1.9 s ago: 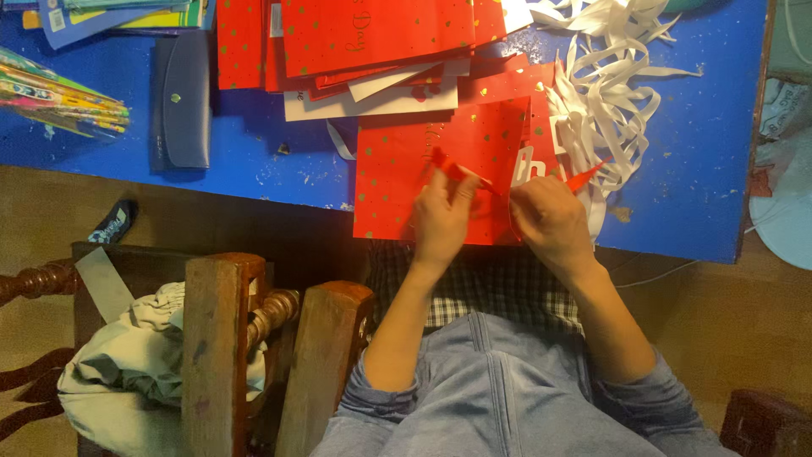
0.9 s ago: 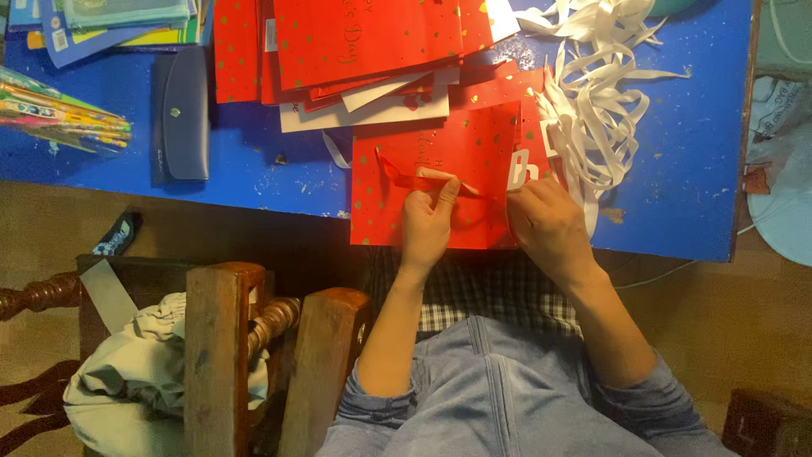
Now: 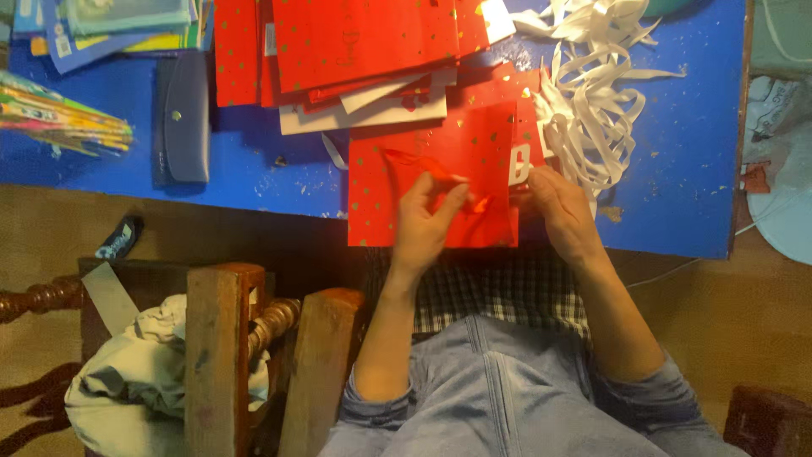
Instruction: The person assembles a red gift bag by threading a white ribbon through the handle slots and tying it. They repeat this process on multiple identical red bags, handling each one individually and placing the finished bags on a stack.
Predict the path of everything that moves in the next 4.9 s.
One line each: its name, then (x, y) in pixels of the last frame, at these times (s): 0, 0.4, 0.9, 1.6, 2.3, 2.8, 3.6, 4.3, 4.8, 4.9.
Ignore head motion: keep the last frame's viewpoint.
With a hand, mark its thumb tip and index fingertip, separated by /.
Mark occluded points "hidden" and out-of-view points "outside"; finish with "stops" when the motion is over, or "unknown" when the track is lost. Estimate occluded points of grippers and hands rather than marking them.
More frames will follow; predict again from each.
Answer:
red ribbon: (438, 173) (460, 150) (376, 159) (479, 209) (480, 211) (474, 212) stops
left hand: (467, 186)/(466, 181) (490, 178)/(490, 157) (388, 149)/(368, 115) (482, 165)/(481, 149) (486, 165)/(477, 170) (490, 156)/(478, 172) (494, 158)/(476, 163) (489, 147)/(473, 163) stops
right hand: (533, 181)/(510, 179) (512, 186)/(516, 171) (521, 193)/(535, 185) (510, 178)/(513, 146) (501, 187)/(498, 150) (502, 179)/(488, 160) (518, 158)/(521, 145) (527, 151)/(534, 136) (499, 163)/(502, 159) (518, 146)/(519, 142)

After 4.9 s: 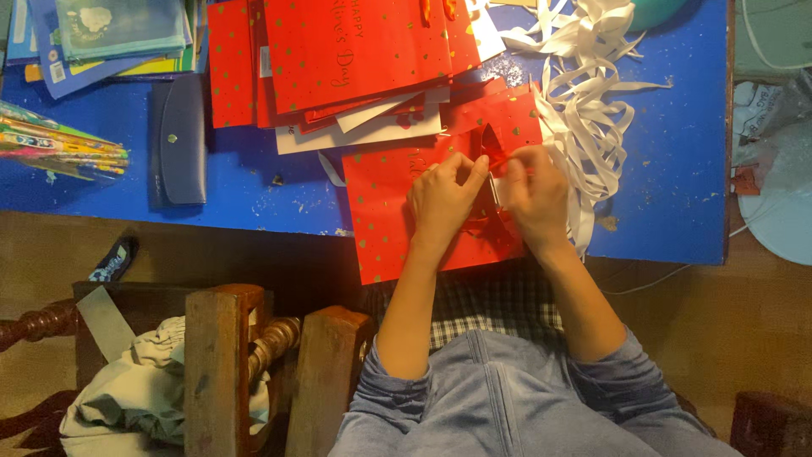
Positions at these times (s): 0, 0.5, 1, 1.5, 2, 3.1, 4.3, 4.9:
red gift bag with gold hearts: (430, 206) (430, 206) (432, 204) (433, 204) (434, 205) (430, 204) (432, 204) (383, 41)
red ribbon: (471, 223) (470, 223) (465, 214) (471, 200) (478, 194) hidden (498, 251) (454, 17)
left hand: (487, 160)/(470, 176) (489, 159)/(474, 174) (461, 147)/(471, 156) (472, 160)/(482, 150) (469, 179)/(469, 152) (487, 204)/(478, 166) (492, 229)/(469, 189) (480, 203)/(482, 189)
right hand: (512, 156)/(513, 152) (510, 176)/(503, 162) (499, 175)/(499, 156) (503, 171)/(507, 158) (510, 166)/(516, 157) (497, 206)/(480, 195) (521, 229)/(516, 196) (498, 118)/(506, 79)

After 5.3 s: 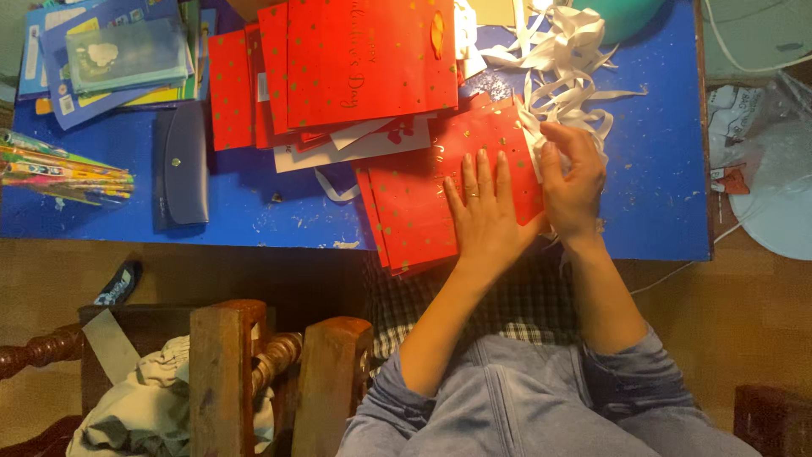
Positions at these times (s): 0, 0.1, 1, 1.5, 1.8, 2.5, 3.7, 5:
red gift bag with gold hearts: (454, 188) (455, 188) (432, 198) (420, 196) stops
white ribbon: hidden hidden (541, 138) (539, 170) (514, 207) (511, 211) (464, 203) (437, 194)
left hand: (549, 213)/(500, 154) (551, 220)/(499, 157) (509, 218)/(467, 165) (466, 212)/(466, 194) (457, 212)/(465, 195) (464, 216)/(468, 195) (459, 206)/(448, 179) (479, 218)/(477, 199)
right hand: (545, 147)/(545, 130) (541, 150)/(543, 131) (528, 121)/(530, 118) (531, 177)/(517, 171) (499, 208)/(491, 199) (491, 212)/(488, 208) (496, 213)/(491, 213) (498, 214)/(488, 206)

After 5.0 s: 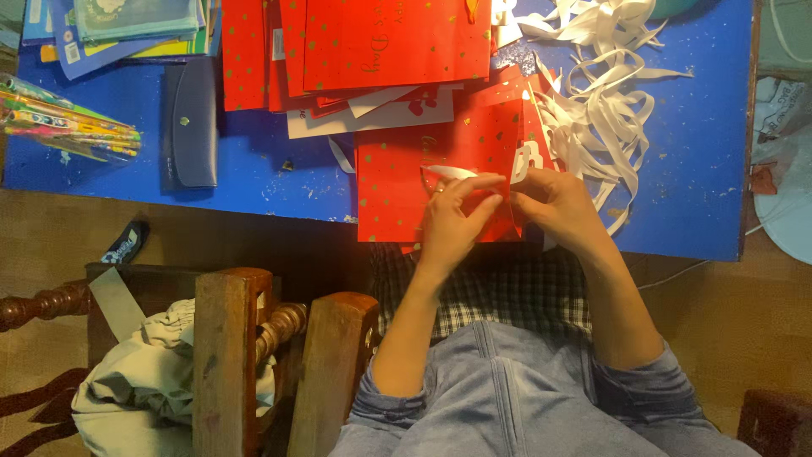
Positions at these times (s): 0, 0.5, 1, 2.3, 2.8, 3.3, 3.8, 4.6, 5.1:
red gift bag with gold hearts: (439, 174) (438, 175) (438, 174) (440, 192) (439, 207) (440, 212) (443, 208) stops
white ribbon: (453, 173) (428, 176) (416, 175) (463, 250) (458, 257) (451, 263) (445, 258) (459, 231) (456, 204)
left hand: (495, 201)/(495, 181) (482, 194)/(478, 171) (441, 176)/(434, 164) (486, 157)/(484, 156) (479, 174)/(471, 173) (480, 174)/(482, 174) (478, 166)/(486, 163) (479, 176)/(482, 165) (456, 164)/(464, 152)
right hand: (514, 198)/(505, 189) (514, 199)/(501, 189) (515, 194)/(505, 185) (520, 189)/(522, 164) (518, 207)/(513, 179) (525, 202)/(502, 182) (508, 178)/(505, 174) (525, 160)/(523, 158) (511, 175)/(509, 166)

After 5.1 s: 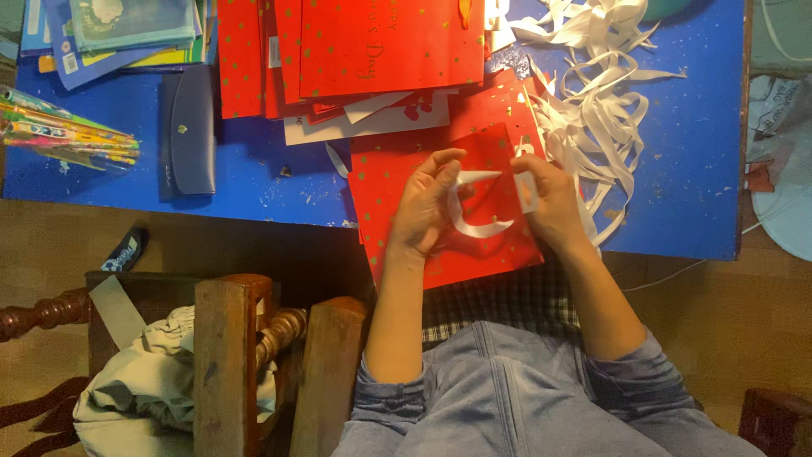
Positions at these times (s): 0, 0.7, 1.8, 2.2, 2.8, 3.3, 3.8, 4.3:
white ribbon: (454, 207) (458, 192) (468, 193) (464, 200) (474, 197) (503, 191) (523, 182) (513, 190)
left hand: (453, 167)/(461, 155) (452, 171)/(460, 153) (462, 171)/(475, 161) (464, 171)/(475, 161) (474, 174)/(484, 163) (507, 187)/(498, 164) (511, 214)/(497, 165) (488, 222)/(489, 174)
right hand: (509, 177)/(506, 168) (530, 162)/(531, 154) (524, 161)/(519, 156) (514, 172)/(507, 162) (508, 181)/(507, 169) (538, 152)/(543, 149) (543, 157)/(550, 151) (498, 206)/(489, 210)

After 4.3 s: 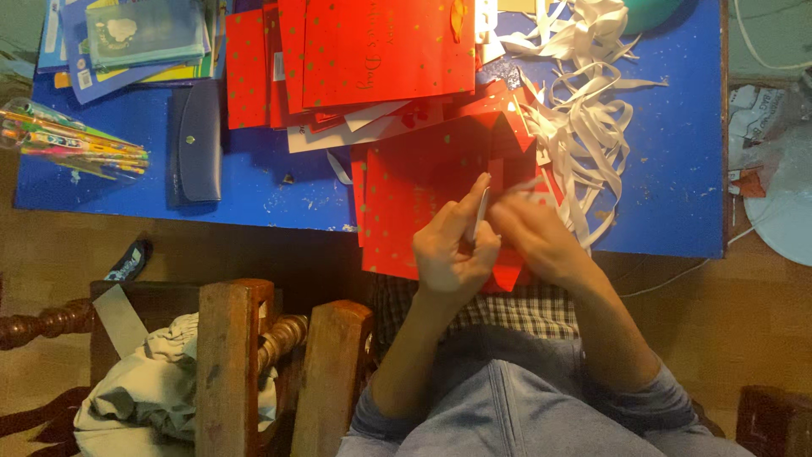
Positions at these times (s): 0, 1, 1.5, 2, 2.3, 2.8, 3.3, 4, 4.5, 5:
white ribbon: (507, 194) (509, 237) hidden hidden hidden hidden hidden hidden hidden hidden
white ribbon: hidden hidden hidden (573, 207) (581, 211) (571, 200) (564, 186) (535, 197) (525, 214) (471, 206)
left hand: (484, 225)/(483, 178) (523, 276)/(519, 232) (504, 229)/(496, 199) (516, 232)/(487, 184) (497, 225)/(484, 201) (487, 218)/(474, 218) (488, 219)/(475, 219) (481, 219)/(476, 219) (477, 221)/(483, 215) (457, 196)/(457, 188)
right hand: (494, 210)/(485, 215) (513, 228)/(506, 203) (534, 202)/(522, 216) (580, 185)/(576, 178) (595, 193)/(598, 187) (591, 168)/(595, 167) (577, 187)/(571, 177) (513, 218)/(519, 210) (508, 222)/(504, 205) (498, 224)/(495, 205)

